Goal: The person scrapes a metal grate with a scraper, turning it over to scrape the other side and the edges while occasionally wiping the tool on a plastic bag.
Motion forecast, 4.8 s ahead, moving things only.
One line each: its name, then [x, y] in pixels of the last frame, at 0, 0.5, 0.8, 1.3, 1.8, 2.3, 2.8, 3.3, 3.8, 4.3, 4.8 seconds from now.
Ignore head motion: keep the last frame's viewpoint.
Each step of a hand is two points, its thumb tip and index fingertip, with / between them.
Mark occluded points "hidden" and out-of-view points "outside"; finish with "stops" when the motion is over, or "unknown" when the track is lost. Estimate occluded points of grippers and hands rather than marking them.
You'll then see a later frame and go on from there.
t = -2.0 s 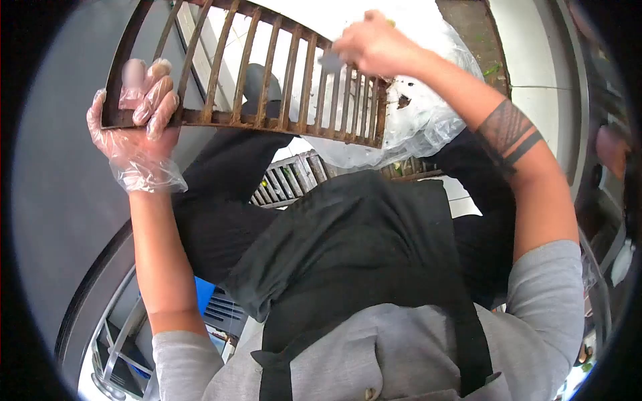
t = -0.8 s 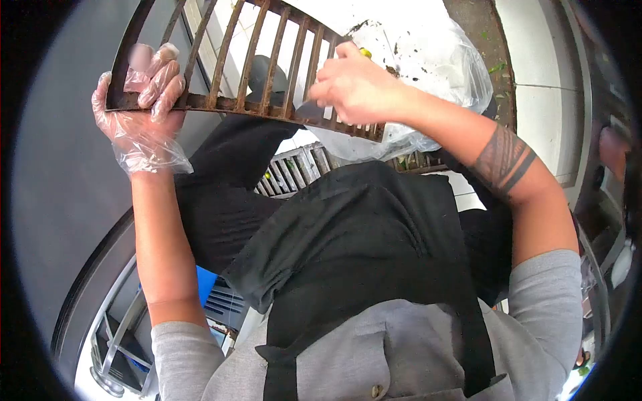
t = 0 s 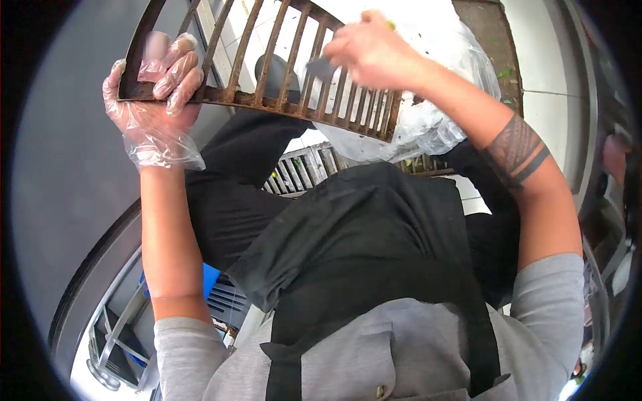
rusty metal grate: [289, 60] [263, 64] [258, 66] [267, 61] [266, 57] [267, 56] [259, 62] [250, 66] [243, 67] [249, 63] [247, 60]
yellow-handled scraper: [337, 58] [308, 38] [309, 67] [323, 16] [318, 28] [308, 63] [302, 68] [307, 37] [284, 89] [290, 94] [301, 102]
left hand: [118, 62]/[149, 63] [110, 78]/[141, 77] [109, 81]/[140, 82] [112, 79]/[141, 81] [111, 75]/[142, 73] [112, 77]/[142, 78] [112, 81]/[145, 84] [111, 80]/[150, 78] [113, 80]/[146, 87] [114, 82]/[145, 88] [111, 84]/[149, 82]
right hand: [348, 71]/[331, 74] [336, 46]/[327, 41] [332, 67]/[323, 65] [345, 26]/[322, 24] [344, 42]/[329, 42] [324, 68]/[310, 66] [321, 68]/[309, 68] [326, 36]/[311, 37] [307, 81]/[293, 86] [294, 96]/[290, 92] [303, 100]/[307, 94]

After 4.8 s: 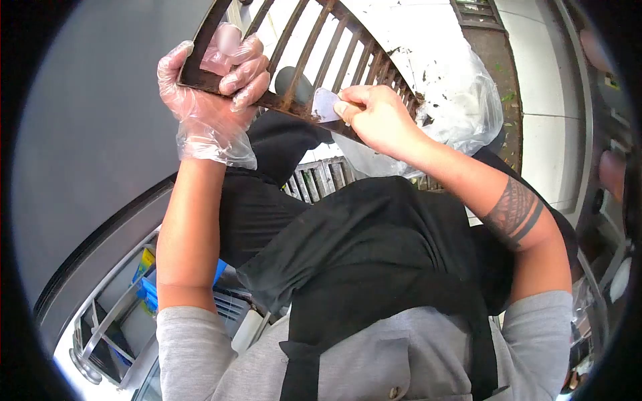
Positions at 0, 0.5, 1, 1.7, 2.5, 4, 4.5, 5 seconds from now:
rusty metal grate: [319, 58] [317, 70] [311, 73] [304, 72] [325, 92] [399, 221] [432, 261] [451, 258]
yellow-handled scraper: [337, 108] [347, 119] [351, 122] [330, 105] [371, 108] [512, 203] [495, 220] [499, 203]
left hand: [179, 43]/[220, 54] [178, 54]/[218, 65] [174, 57]/[221, 70] [178, 51]/[213, 76] [187, 57]/[229, 77] [380, 155]/[404, 170] [416, 240]/[421, 240] [426, 251]/[431, 233]
right hand: [341, 106]/[342, 102] [346, 121]/[349, 110] [349, 123]/[353, 117] [341, 107]/[337, 111] [385, 117]/[373, 117] [520, 209]/[524, 199] [502, 222]/[503, 215] [504, 211]/[507, 199]

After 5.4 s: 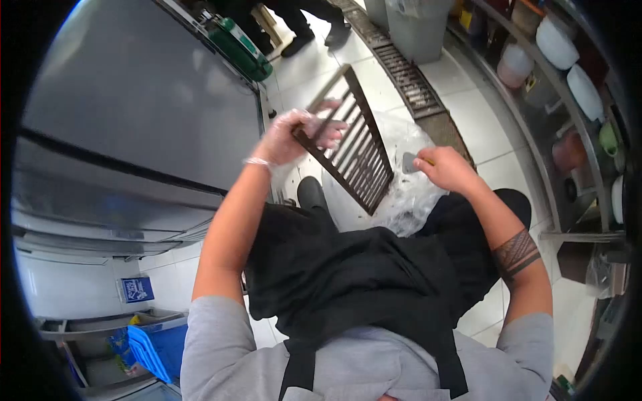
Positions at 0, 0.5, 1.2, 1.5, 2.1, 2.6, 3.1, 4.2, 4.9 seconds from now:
rusty metal grate: [351, 143] [325, 130] [315, 133] [313, 132] [317, 136] [325, 131] [318, 125] [326, 128] [328, 130]
yellow-handled scraper: [415, 162] [381, 147] [337, 158] [315, 151] [310, 155] [303, 150] [313, 139] [293, 139] [326, 154]
left hand: [310, 114]/[338, 105] [279, 87]/[310, 106] [275, 84]/[313, 102] [266, 84]/[309, 103] [292, 117]/[302, 106] [295, 111]/[310, 96] [275, 85]/[311, 100] [290, 87]/[308, 94] [285, 84]/[317, 100]
right hand: [418, 163]/[422, 161] [386, 154]/[381, 135] [341, 164]/[341, 147] [319, 153]/[318, 140] [312, 162]/[312, 147] [303, 156]/[305, 140] [317, 140]/[317, 128] [290, 143]/[297, 125] [330, 163]/[328, 142]

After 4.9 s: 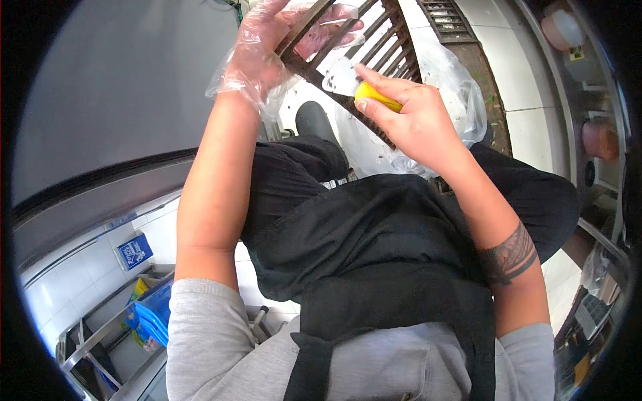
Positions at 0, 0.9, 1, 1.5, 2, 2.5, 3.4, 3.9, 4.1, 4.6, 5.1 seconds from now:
rusty metal grate: [367, 52] [382, 44] [377, 39] [370, 69] [371, 68] [367, 60] [376, 64] [371, 62] [375, 56] [375, 53] [374, 47]
yellow-handled scraper: [358, 89] [351, 94] [368, 86] [426, 80] [417, 36] [395, 21] [385, 1] outside outside [382, 2] [390, 1]
left hand: outside/[346, 1] outside/[354, 0] outside/[355, 2] [324, 9]/[345, 20] [340, 22]/[347, 30] [344, 75]/[352, 32] [347, 78]/[348, 44] [337, 74]/[341, 40] [348, 59]/[344, 33] [362, 46]/[352, 36] [368, 52]/[359, 37]
right hand: [364, 105]/[361, 70] [363, 108]/[345, 78] [382, 104]/[366, 70] [429, 93]/[428, 80] [411, 51]/[429, 27] [394, 41]/[407, 19] [392, 15]/outside outside [395, 1]/outside [382, 7]/outside [387, 3]/outside

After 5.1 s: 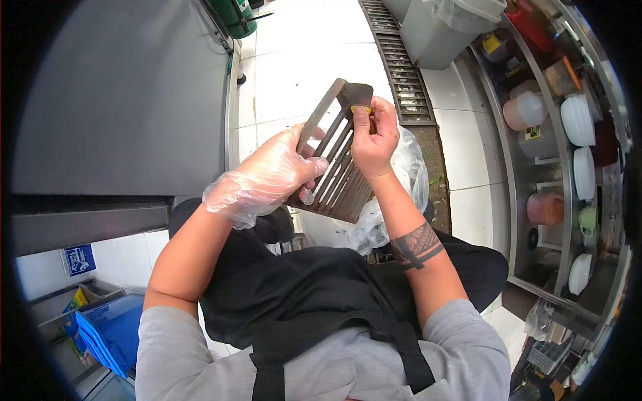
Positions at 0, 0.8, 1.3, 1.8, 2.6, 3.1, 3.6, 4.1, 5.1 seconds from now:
rusty metal grate: [335, 156] [336, 157] [329, 169] [334, 174] [334, 174] [329, 169] [327, 167] [329, 170] [348, 167]
yellow-handled scraper: [360, 106] [386, 110] [360, 109] [372, 125] [405, 174] [347, 128] [344, 133] [347, 134] [362, 112]
left hand: [329, 163]/[325, 143] [329, 156]/[319, 138] [320, 178]/[328, 139] [322, 178]/[337, 146] [328, 147]/[321, 144] [308, 126]/[306, 134] [321, 139]/[315, 150] [324, 144]/[319, 143] [338, 133]/[327, 132]
right hand: [358, 108]/[365, 102] [379, 112]/[388, 107] [373, 119]/[373, 113] [384, 133]/[380, 123] [401, 176]/[402, 159] [348, 138]/[351, 126] [346, 144]/[355, 126] [346, 146]/[354, 129] [397, 119]/[367, 117]

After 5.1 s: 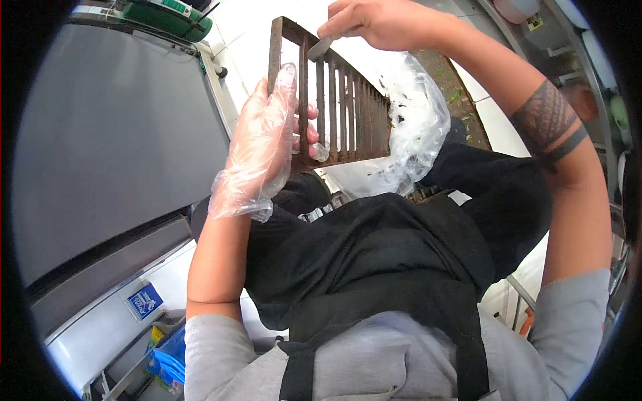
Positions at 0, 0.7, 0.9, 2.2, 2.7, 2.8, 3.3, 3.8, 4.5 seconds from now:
rusty metal grate: [332, 102] [337, 100] [335, 98] [334, 110] [335, 109] [332, 108] [334, 116] [340, 116] [333, 113]
yellow-handled scraper: [327, 41] [341, 32] [341, 32] [334, 124] [336, 121] [332, 122] [332, 80] [335, 71] [334, 165]
left hand: [297, 69]/[297, 77] [305, 67]/[301, 71] [297, 63]/[302, 78] [280, 81]/[293, 93] [283, 81]/[297, 96] [281, 80]/[294, 96] [280, 82]/[296, 101] [289, 86]/[302, 102] [276, 79]/[293, 91]
right hand: [370, 32]/[335, 43] [369, 37]/[345, 38] [371, 37]/[346, 37] [354, 150]/[340, 128] [353, 152]/[341, 129] [351, 151]/[339, 128] [349, 111]/[334, 91] [349, 98]/[336, 79] [353, 188]/[339, 163]

